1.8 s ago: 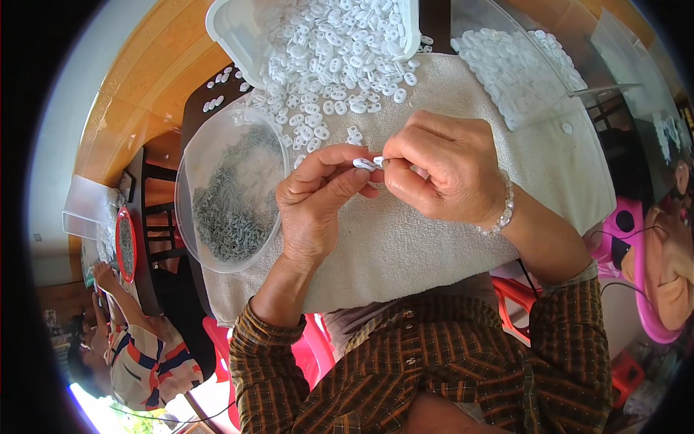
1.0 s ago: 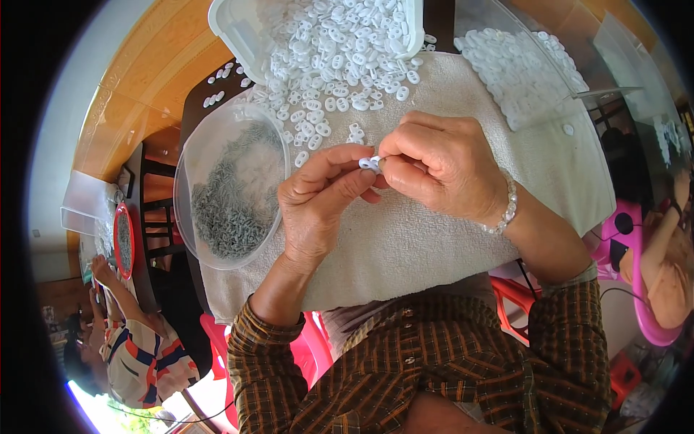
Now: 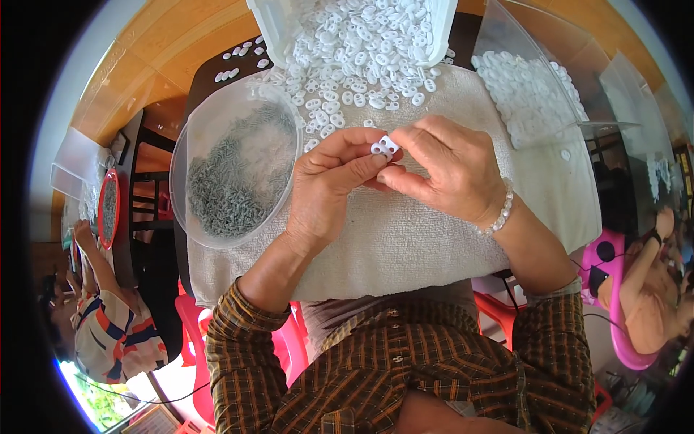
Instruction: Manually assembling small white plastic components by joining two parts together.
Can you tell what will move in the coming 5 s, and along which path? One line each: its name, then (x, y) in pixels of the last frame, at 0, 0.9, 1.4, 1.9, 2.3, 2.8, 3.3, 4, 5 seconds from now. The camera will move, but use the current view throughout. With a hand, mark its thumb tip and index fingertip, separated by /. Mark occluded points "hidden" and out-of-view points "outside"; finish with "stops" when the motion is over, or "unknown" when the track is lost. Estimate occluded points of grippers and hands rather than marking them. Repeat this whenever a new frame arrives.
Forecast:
white oval plastic cord-lock shell: (378, 149) (386, 153) (382, 157) (383, 150) (387, 152) (380, 156) (381, 159) (385, 162) (368, 152)
left hand: (376, 152)/(384, 135) (369, 150)/(381, 135) (365, 153)/(376, 141) (368, 150)/(377, 129) (372, 157)/(381, 136) (370, 162)/(377, 140) (370, 162)/(378, 144) (375, 160)/(384, 141) (362, 155)/(371, 142)
right hand: (398, 162)/(404, 142) (393, 164)/(396, 138) (385, 164)/(393, 140) (388, 157)/(395, 135) (393, 164)/(399, 133) (388, 167)/(397, 140) (386, 168)/(394, 143) (402, 156)/(402, 151) (384, 155)/(388, 156)

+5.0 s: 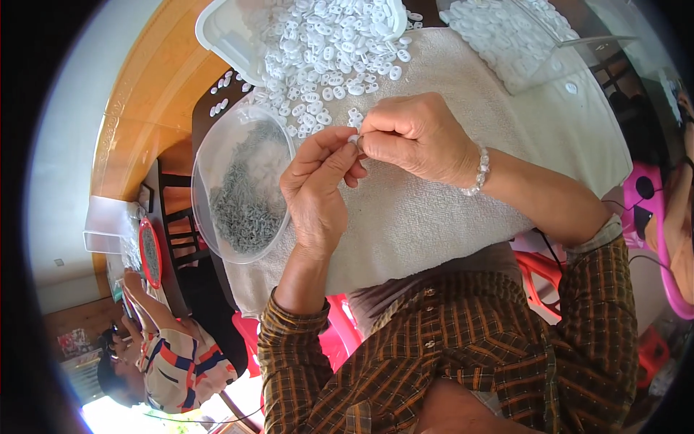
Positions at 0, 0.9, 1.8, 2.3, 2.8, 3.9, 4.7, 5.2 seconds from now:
white oval plastic cord-lock shell: (354, 141) (354, 141) (365, 153) (361, 142) (365, 140) (361, 144) (366, 152) (364, 156)
white plastic cord-lock insert: hidden hidden hidden (361, 132) (363, 131) (361, 133) (365, 143) (362, 149)
left hand: (348, 146)/(353, 131) (355, 146)/(354, 127) (355, 141)/(370, 150) (341, 136)/(367, 150) (340, 142)/(361, 140) (350, 153)/(349, 123) (356, 161)/(356, 137) (353, 163)/(357, 144)
right hand: (367, 140)/(373, 139) (366, 140)/(376, 139) (372, 140)/(383, 144) (374, 155)/(374, 123) (376, 159)/(371, 122) (375, 159)/(375, 125) (379, 163)/(377, 134) (380, 166)/(377, 141)

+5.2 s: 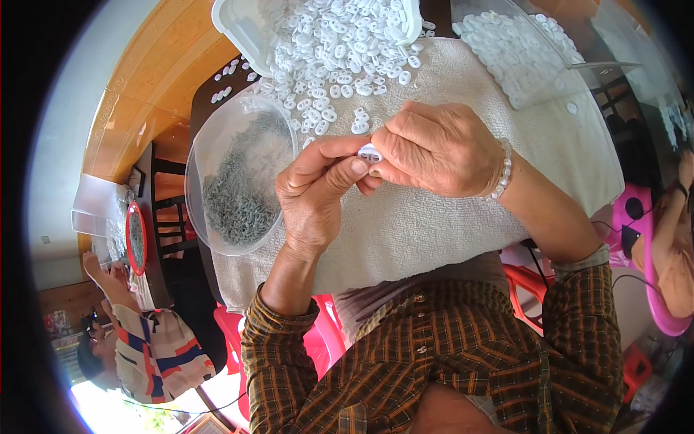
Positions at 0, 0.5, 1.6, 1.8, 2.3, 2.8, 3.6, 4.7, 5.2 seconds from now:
white oval plastic cord-lock shell: (370, 155) (369, 159) (370, 150) (370, 151) (369, 140) (367, 141) (376, 181) (366, 175) (372, 164)
left hand: (359, 161)/(364, 142) (360, 164)/(365, 145) (361, 158)/(363, 144) (362, 161)/(362, 144) (359, 152)/(354, 127) (360, 151)/(359, 134) (372, 207)/(370, 178) (358, 195)/(356, 181) (365, 175)/(358, 150)
right hand: (383, 167)/(385, 140) (383, 166)/(385, 144) (387, 158)/(380, 131) (387, 157)/(380, 131) (396, 133)/(380, 121) (401, 102)/(400, 101) (391, 175)/(393, 180) (383, 171)/(373, 166) (387, 157)/(377, 152)

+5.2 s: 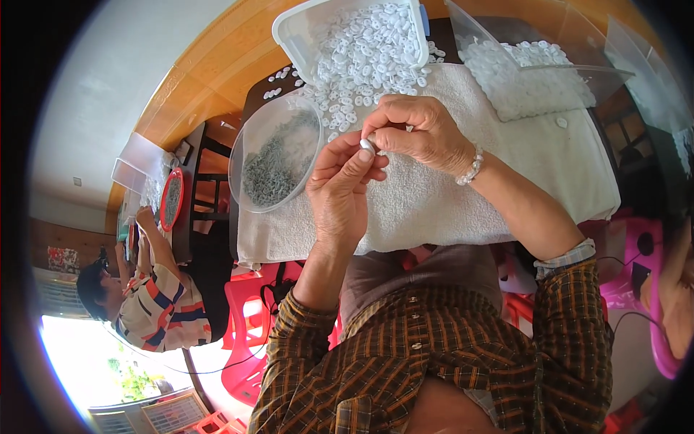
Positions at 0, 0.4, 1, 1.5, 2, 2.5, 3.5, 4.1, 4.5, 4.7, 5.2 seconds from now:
white oval plastic cord-lock shell: (368, 145) (363, 149) (373, 158) (370, 154) (432, 66) (508, 23) hidden hidden hidden hidden hidden
left hand: (361, 152)/(360, 136) (356, 157)/(353, 143) (366, 168)/(366, 147) (360, 163)/(362, 145) (426, 74)/(431, 63) (505, 23)/(505, 16) (287, 72)/(288, 72) (300, 88)/(296, 88) (302, 96)/(303, 93) (303, 88)/(305, 88) (352, 94)/(354, 90)
right hand: (377, 140)/(372, 138) (379, 147)/(373, 143) (384, 147)/(383, 145) (380, 140)/(379, 143) (383, 151)/(390, 151) (379, 161)/(388, 159) (390, 158)/(398, 158) (400, 157)/(406, 155) stops

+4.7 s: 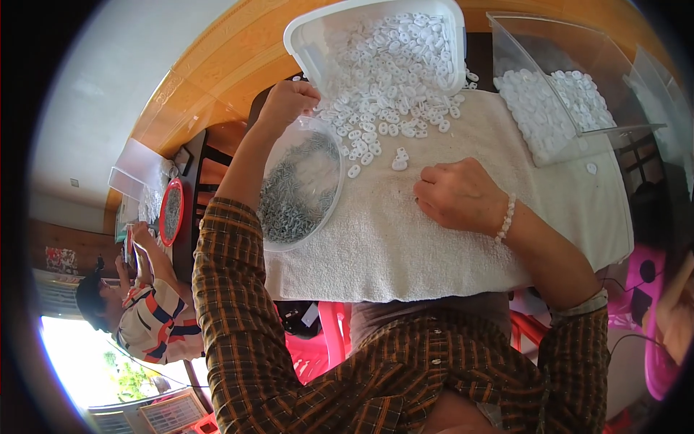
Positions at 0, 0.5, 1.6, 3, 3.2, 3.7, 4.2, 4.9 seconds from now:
left hand: (315, 103)/(317, 102) (374, 116)/(375, 111) (414, 126)/(412, 124) (415, 154)/(425, 145) (418, 154)/(431, 150) (423, 160)/(429, 157) (310, 197)/(310, 190) (309, 195)/(308, 191)
right hand: (425, 198)/(434, 195) (423, 198)/(433, 195) (426, 171)/(435, 170) (434, 155)/(436, 153) (436, 152)/(437, 146) (438, 148)/(435, 145) (433, 148)/(432, 148) (430, 153)/(431, 155)

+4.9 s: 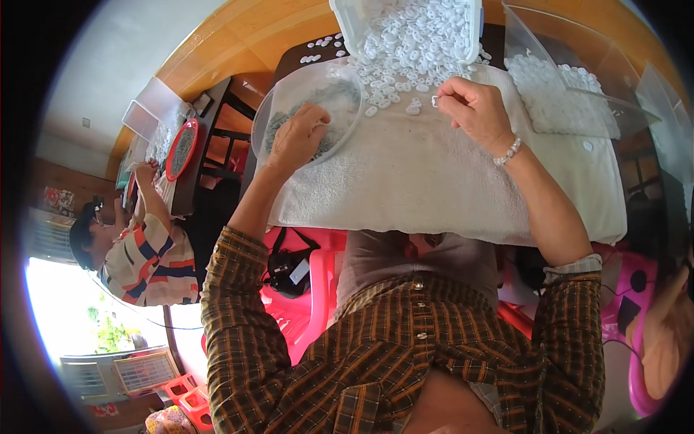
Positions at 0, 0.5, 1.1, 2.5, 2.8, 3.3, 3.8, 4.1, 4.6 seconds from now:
left hand: (324, 130)/(324, 126) (314, 122)/(313, 119) (302, 119)/(303, 116) (412, 108)/(419, 108) stops
right hand: (441, 99)/(442, 103) (438, 95)/(439, 99) (437, 97)/(438, 99) (433, 108)/(433, 111) stops

